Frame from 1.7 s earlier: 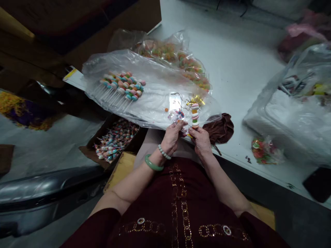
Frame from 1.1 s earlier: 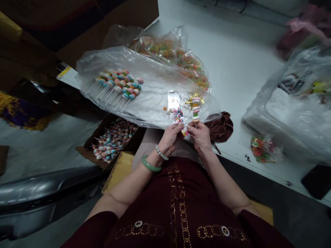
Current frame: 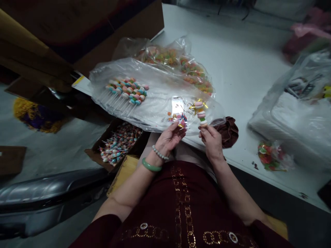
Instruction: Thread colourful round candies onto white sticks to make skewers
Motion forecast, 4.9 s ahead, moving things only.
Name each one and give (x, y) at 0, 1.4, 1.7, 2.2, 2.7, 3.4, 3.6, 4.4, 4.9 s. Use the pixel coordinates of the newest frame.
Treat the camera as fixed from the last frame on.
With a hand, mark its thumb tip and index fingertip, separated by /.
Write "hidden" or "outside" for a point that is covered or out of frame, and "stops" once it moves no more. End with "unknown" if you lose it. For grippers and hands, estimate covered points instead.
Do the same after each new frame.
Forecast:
pink, white and green candy skewer: (201, 114) (184, 130) (180, 129) (176, 126) (174, 128) (176, 130) (176, 130) (175, 129) (174, 127)
clear printed candy wrapper: (179, 123) (171, 118) (172, 117) (169, 119) (166, 122) (164, 122) (164, 121) (167, 121) (168, 120)
left hand: (180, 121)/(180, 124) (175, 119)/(177, 121) (176, 121)/(177, 123) (176, 123)/(176, 126) (167, 118)/(166, 120) (167, 119)/(165, 121) (168, 120)/(167, 122) (172, 121)/(173, 122) (170, 118)/(175, 121)
right hand: (201, 128)/(198, 131) (192, 142)/(189, 144) (186, 140)/(184, 143) (182, 136)/(182, 140) (183, 136)/(183, 138) (184, 141)/(184, 139) (184, 140)/(183, 138) (180, 137)/(181, 137) (177, 136)/(179, 136)

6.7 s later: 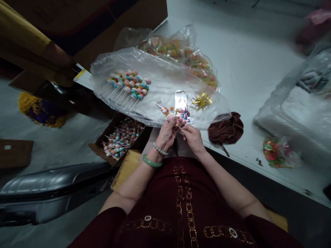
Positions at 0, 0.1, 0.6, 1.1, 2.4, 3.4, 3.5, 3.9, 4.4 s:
pink, white and green candy skewer: (172, 118) (172, 117) (172, 120) (174, 118) (166, 117) (178, 112) (171, 110) (161, 109) (169, 118)
clear printed candy wrapper: (169, 115) (169, 114) (169, 118) (173, 116) (166, 117) (178, 112) (171, 110) (161, 109) (169, 118)
left hand: (177, 116)/(178, 119) (174, 114)/(177, 118) (168, 112)/(172, 117) (180, 117)/(181, 121) (175, 117)/(178, 123) (176, 120)/(175, 128) (168, 118)/(168, 125) (158, 117)/(159, 123) (171, 118)/(168, 127)
right hand: (182, 131)/(183, 134) (181, 131)/(183, 132) (182, 133)/(184, 133) (183, 130)/(183, 133) (180, 134)/(175, 128) (173, 113)/(177, 110) (172, 106)/(173, 108) (189, 93)/(187, 94) (171, 119)/(169, 121)

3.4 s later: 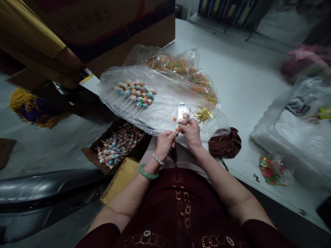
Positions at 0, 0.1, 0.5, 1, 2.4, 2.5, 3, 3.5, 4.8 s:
pink, white and green candy skewer: (182, 123) (175, 121) (165, 119) (173, 129) hidden hidden (167, 138) hidden hidden
clear printed candy wrapper: (182, 123) (175, 121) (165, 119) (173, 129) hidden hidden (167, 138) hidden hidden
clear printed candy wrapper: hidden hidden hidden hidden hidden hidden hidden (181, 119) (138, 126)
left hand: (180, 132)/(178, 138) (172, 129)/(171, 136) (162, 126)/(162, 133) (175, 129)/(171, 137) (172, 151)/(170, 152) (174, 134)/(176, 137) (166, 147)/(167, 152) (131, 143)/(129, 142) (139, 122)/(141, 127)
right hand: (178, 124)/(181, 121) (177, 118)/(177, 119) (192, 106)/(189, 107) (175, 129)/(173, 131) unknown

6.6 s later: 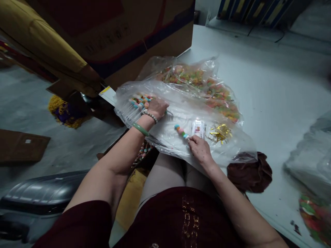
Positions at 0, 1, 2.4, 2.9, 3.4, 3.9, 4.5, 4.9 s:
clear printed candy wrapper: hidden (164, 137) (169, 147) (177, 157) (179, 157) (177, 156) (180, 157) (176, 156)
blue, orange and pink candy skewer: (182, 132) (182, 146) (177, 150) (191, 150) (203, 147) (193, 146) stops
left hand: (165, 109)/(167, 111) (172, 136)/(175, 135) (173, 143)/(175, 140) (183, 150)/(188, 148) (186, 155)/(185, 156) (178, 150)/(174, 150) (187, 156)/(186, 157) (187, 154)/(185, 157)
right hand: (190, 141)/(189, 144) (192, 160)/(189, 158) (185, 163)/(185, 165) (184, 163)/(186, 160) (194, 160)/(195, 160) (188, 163)/(189, 159) (191, 158)/(196, 163) (189, 159)/(191, 158)

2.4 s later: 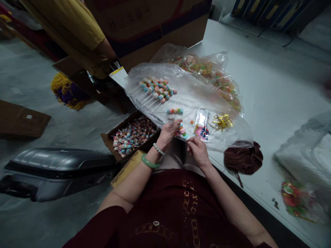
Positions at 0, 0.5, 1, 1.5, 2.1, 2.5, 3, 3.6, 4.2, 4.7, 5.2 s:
clear printed candy wrapper: (176, 126) (184, 133) (185, 134) (183, 134) (185, 135) (183, 133) (185, 129) (181, 128) (174, 122) (176, 124) (179, 127)
blue, orange and pink candy skewer: (183, 132) (196, 130) (208, 127) (199, 127) (201, 126) (200, 125) (198, 123) (204, 130) (193, 135) (186, 139) (185, 139)
left hand: (181, 122)/(181, 122) (191, 127)/(195, 127) (192, 133)/(190, 135) (185, 128)/(180, 129) (193, 135)/(190, 136) (193, 132)/(190, 136) (193, 130)/(189, 137) (178, 125)/(182, 127) (177, 121)/(180, 124) (181, 127)/(185, 130) (186, 133)/(185, 138)
right hand: (188, 143)/(188, 145) (189, 140)/(191, 138) (199, 137)/(199, 139) (193, 140)/(193, 139) (196, 136)/(199, 143) (194, 136)/(195, 137) (191, 136)/(195, 139) (204, 140)/(203, 147) (203, 148)/(199, 144) (188, 151)/(185, 154) (192, 150)/(189, 153)

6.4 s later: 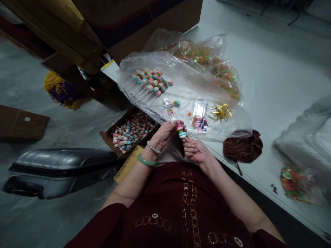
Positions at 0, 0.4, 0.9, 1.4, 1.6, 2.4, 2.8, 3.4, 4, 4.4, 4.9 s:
clear printed candy wrapper: (173, 116) (172, 117) (171, 115) (176, 116) (174, 117) (174, 116) (174, 116) (178, 114) (177, 113) (175, 114) (192, 118)
blue, orange and pink candy skewer: (179, 127) (180, 125) (176, 122) (178, 121) (176, 120) (176, 120) (176, 119) (178, 115) (177, 114) (175, 115) (191, 119)
left hand: (179, 121)/(182, 124) (180, 119)/(181, 123) (170, 111)/(176, 113) (176, 113)/(182, 118) (174, 112)/(178, 116) (176, 109)/(177, 112) (178, 112)/(180, 115) (187, 122)/(183, 129) (187, 121)/(185, 125) (187, 122)/(190, 123) (194, 131)/(192, 137)
right hand: (183, 139)/(185, 142) (189, 137)/(187, 137) (186, 136)/(187, 137) (180, 132)/(183, 135) (183, 134)/(185, 136) (183, 132)/(183, 136) (183, 131)/(184, 134) (187, 132)/(185, 133) (186, 135)/(180, 132) (183, 129)/(183, 134) (189, 126)/(190, 121)

